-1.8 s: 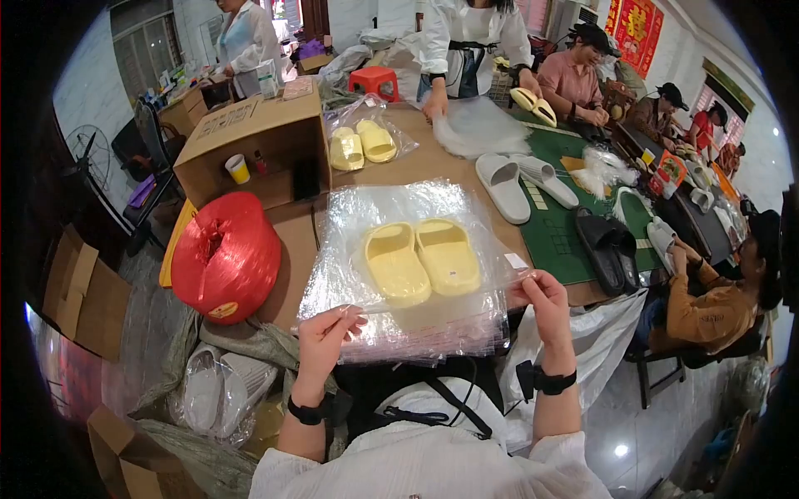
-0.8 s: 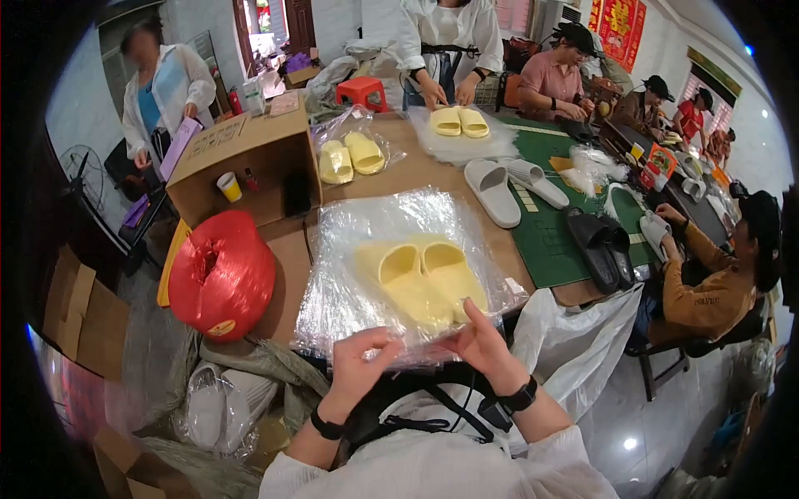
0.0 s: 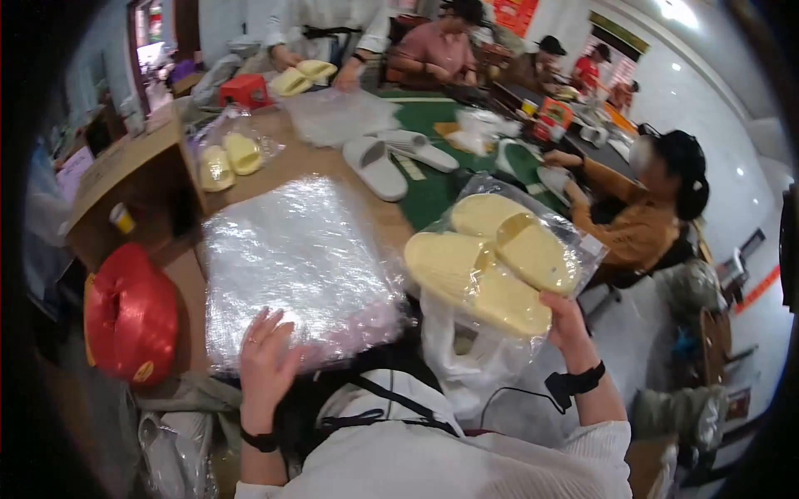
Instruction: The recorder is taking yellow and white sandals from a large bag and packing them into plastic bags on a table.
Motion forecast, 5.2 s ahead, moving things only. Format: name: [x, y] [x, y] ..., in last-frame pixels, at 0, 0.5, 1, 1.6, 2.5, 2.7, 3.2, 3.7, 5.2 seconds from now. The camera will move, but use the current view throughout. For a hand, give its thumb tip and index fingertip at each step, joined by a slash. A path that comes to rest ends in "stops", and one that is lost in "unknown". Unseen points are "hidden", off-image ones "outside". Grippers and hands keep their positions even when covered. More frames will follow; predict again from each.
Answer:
pair of yellow sandals in a clear plastic bag: [496, 264] [520, 311] [501, 333] [494, 319] hidden hidden hidden hidden hidden
pair of black sandals: [500, 209] [500, 209] [500, 209] [507, 198] [457, 251] [433, 273] [434, 317] [440, 315] [366, 340]
left hand: [297, 348]/[289, 328] [298, 356]/[293, 335] [296, 364]/[291, 343] [299, 362]/[293, 339] [315, 365]/[301, 334] [314, 358]/[306, 332] [314, 327]/[307, 323] [322, 325]/[318, 319] [354, 326]/[358, 317]
right hand: [541, 298]/[534, 277] [539, 314]/[534, 304] [497, 323]/[509, 326] [511, 217]/[524, 209] [479, 243]/[491, 248] [467, 267]/[466, 262] [468, 313]/[466, 294] [463, 316]/[460, 299] [389, 338]/[405, 327]

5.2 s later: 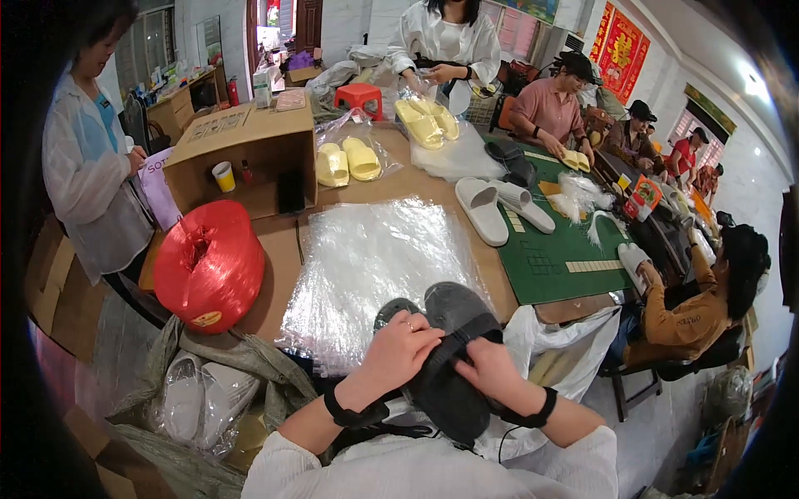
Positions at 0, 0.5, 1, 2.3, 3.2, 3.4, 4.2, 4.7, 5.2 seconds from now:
pair of black sandals: [443, 356] [381, 264] [379, 271] [388, 283] [384, 276] [380, 276] [415, 264] [584, 349] [551, 379]
clear plastic bag: [381, 281] [382, 274] [379, 283] [390, 285] [385, 279] [383, 278] [414, 270] [586, 352] [551, 379]
left hand: [434, 341]/[440, 334] [411, 352]/[422, 345] [340, 351]/[338, 315] [337, 328]/[337, 338] [350, 318]/[334, 319] [357, 317]/[342, 309] [414, 345]/[411, 327] [393, 353]/[392, 328] [380, 348]/[381, 329]
right hand: [455, 362]/[472, 356] [386, 275]/[400, 270] [434, 349]/[433, 335] [470, 302]/[470, 310] [428, 328]/[429, 301] [430, 326]/[431, 301] [462, 325]/[461, 305] [630, 379]/[630, 351] [568, 365]/[578, 361]

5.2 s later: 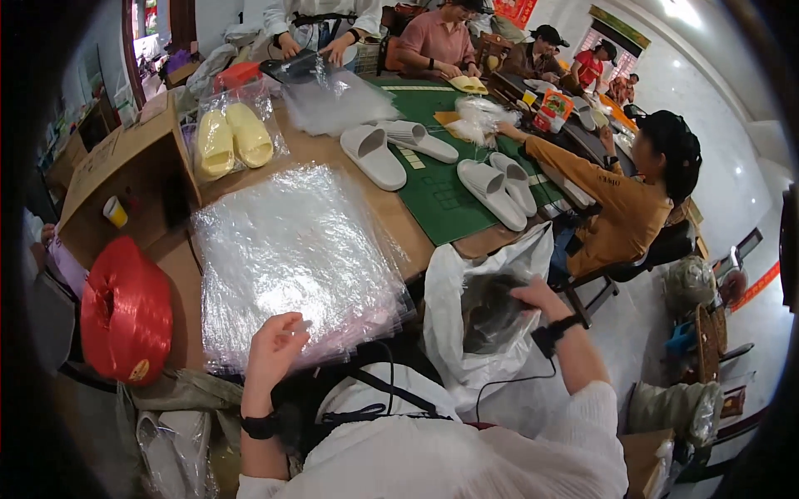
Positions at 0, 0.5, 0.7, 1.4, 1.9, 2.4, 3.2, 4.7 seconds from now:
pair of white sandals: [498, 190] [498, 190] [498, 190] [494, 175] [466, 210] [454, 216] [374, 313] [360, 350]
left hand: [302, 339]/[296, 318] [302, 345]/[298, 326] [297, 343]/[296, 325] [304, 352]/[300, 337] [313, 348]/[307, 329] [311, 347]/[299, 314] [289, 318]/[291, 305] [315, 318]/[320, 289]
right hand: [510, 293]/[520, 286] [477, 347]/[485, 345] [491, 287]/[499, 292] [496, 186]/[507, 175] [469, 218]/[482, 208] [468, 213]/[477, 222] [421, 290]/[418, 278] [385, 343]/[395, 333]

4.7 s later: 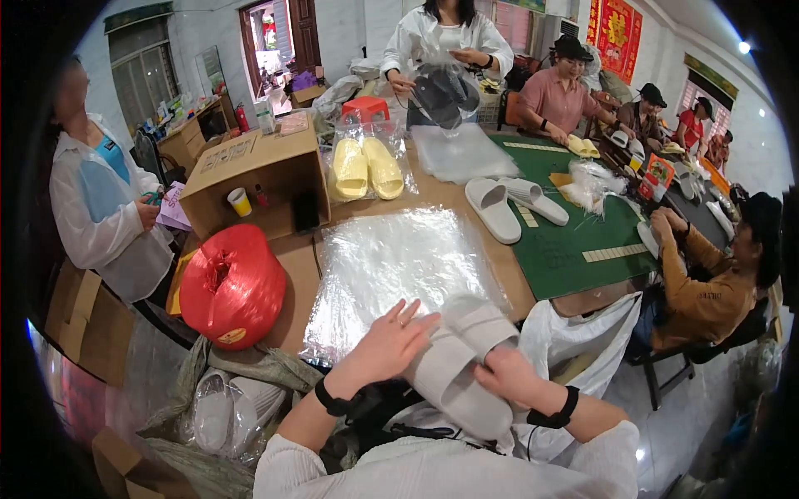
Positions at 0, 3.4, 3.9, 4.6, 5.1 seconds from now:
pair of white sandals: [462, 364] [407, 285] [407, 285] [409, 282] [422, 275]
left hand: [422, 337]/[433, 314] [374, 357]/[378, 337] [357, 343]/[338, 333] [350, 342]/[347, 340] [376, 347]/[374, 343]
right hand: [473, 375]/[484, 369] [666, 490]/[679, 481] [522, 280]/[525, 272] [492, 295]/[490, 302] [496, 292]/[499, 292]

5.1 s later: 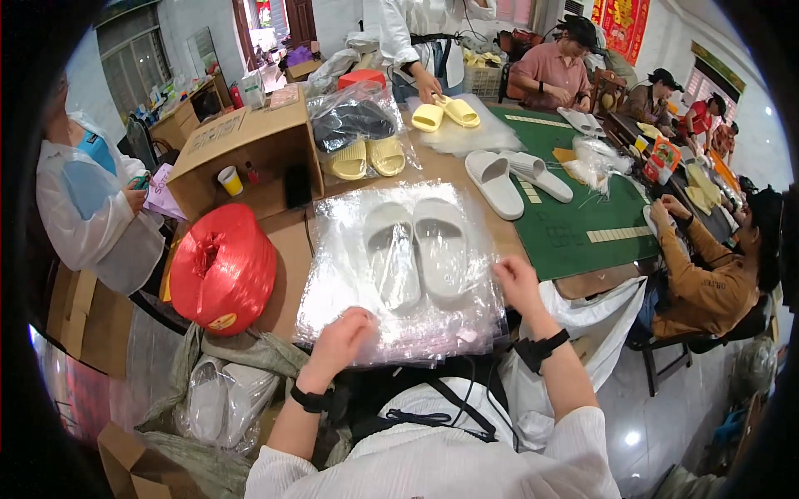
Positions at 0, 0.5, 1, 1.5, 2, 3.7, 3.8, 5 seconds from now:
pair of white sandals: [417, 252] [422, 261] [440, 293] [639, 355] [586, 352] hidden hidden hidden
pair of white sandals: hidden hidden hidden [607, 241] [607, 241] [591, 238] [585, 237] [557, 251]
clear plastic bag: [412, 264] [422, 267] [442, 297] [641, 357] [586, 352] hidden hidden hidden
left hand: [369, 329]/[367, 326] [391, 325]/[391, 320] [431, 400]/[438, 388] [400, 352]/[402, 316] [407, 352]/[407, 316] [404, 357]/[402, 321] [406, 357]/[404, 321] [406, 351]/[403, 314]
right hand: [495, 270]/[498, 270] [455, 305]/[432, 322] [481, 318]/[472, 306] [663, 369]/[666, 353] [609, 341]/[609, 340] [589, 240]/[594, 234] [587, 242]/[593, 237] [565, 246]/[572, 250]

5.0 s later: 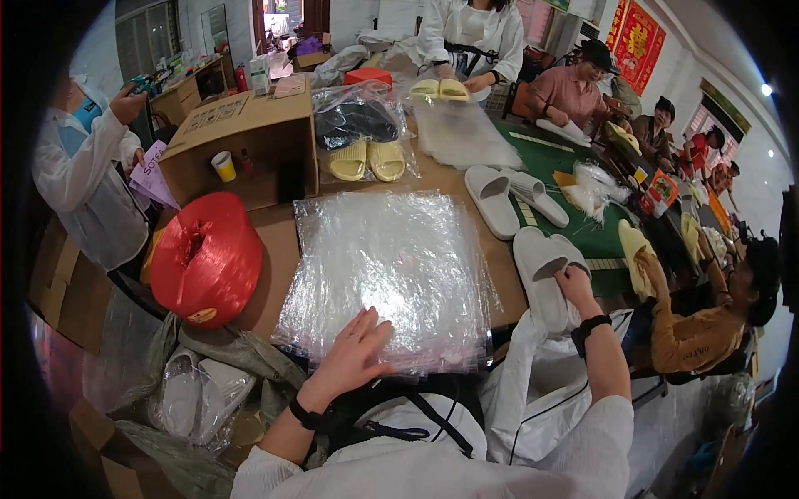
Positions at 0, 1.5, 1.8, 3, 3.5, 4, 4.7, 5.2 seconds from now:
pair of white sandals: [551, 277] [475, 370] [469, 366] [384, 269] [390, 275] [392, 277] [397, 264] [410, 277]
clear plastic bag: [387, 281] [387, 278] [385, 278] [386, 280] [392, 283] [393, 287] [396, 276] [409, 285]
left hand: [389, 363]/[390, 326] [395, 328]/[406, 323] [422, 356]/[442, 343] [323, 327]/[322, 337] [334, 341]/[333, 341] [339, 355]/[340, 353] [345, 343]/[353, 335] [371, 345]/[378, 340]
right hand: [557, 272]/[564, 276] [484, 388]/[492, 376] [468, 378]/[479, 370] [470, 387]/[466, 389] [470, 307]/[469, 313] [481, 331]/[477, 331] [483, 315]/[485, 305] [446, 339]/[427, 340]

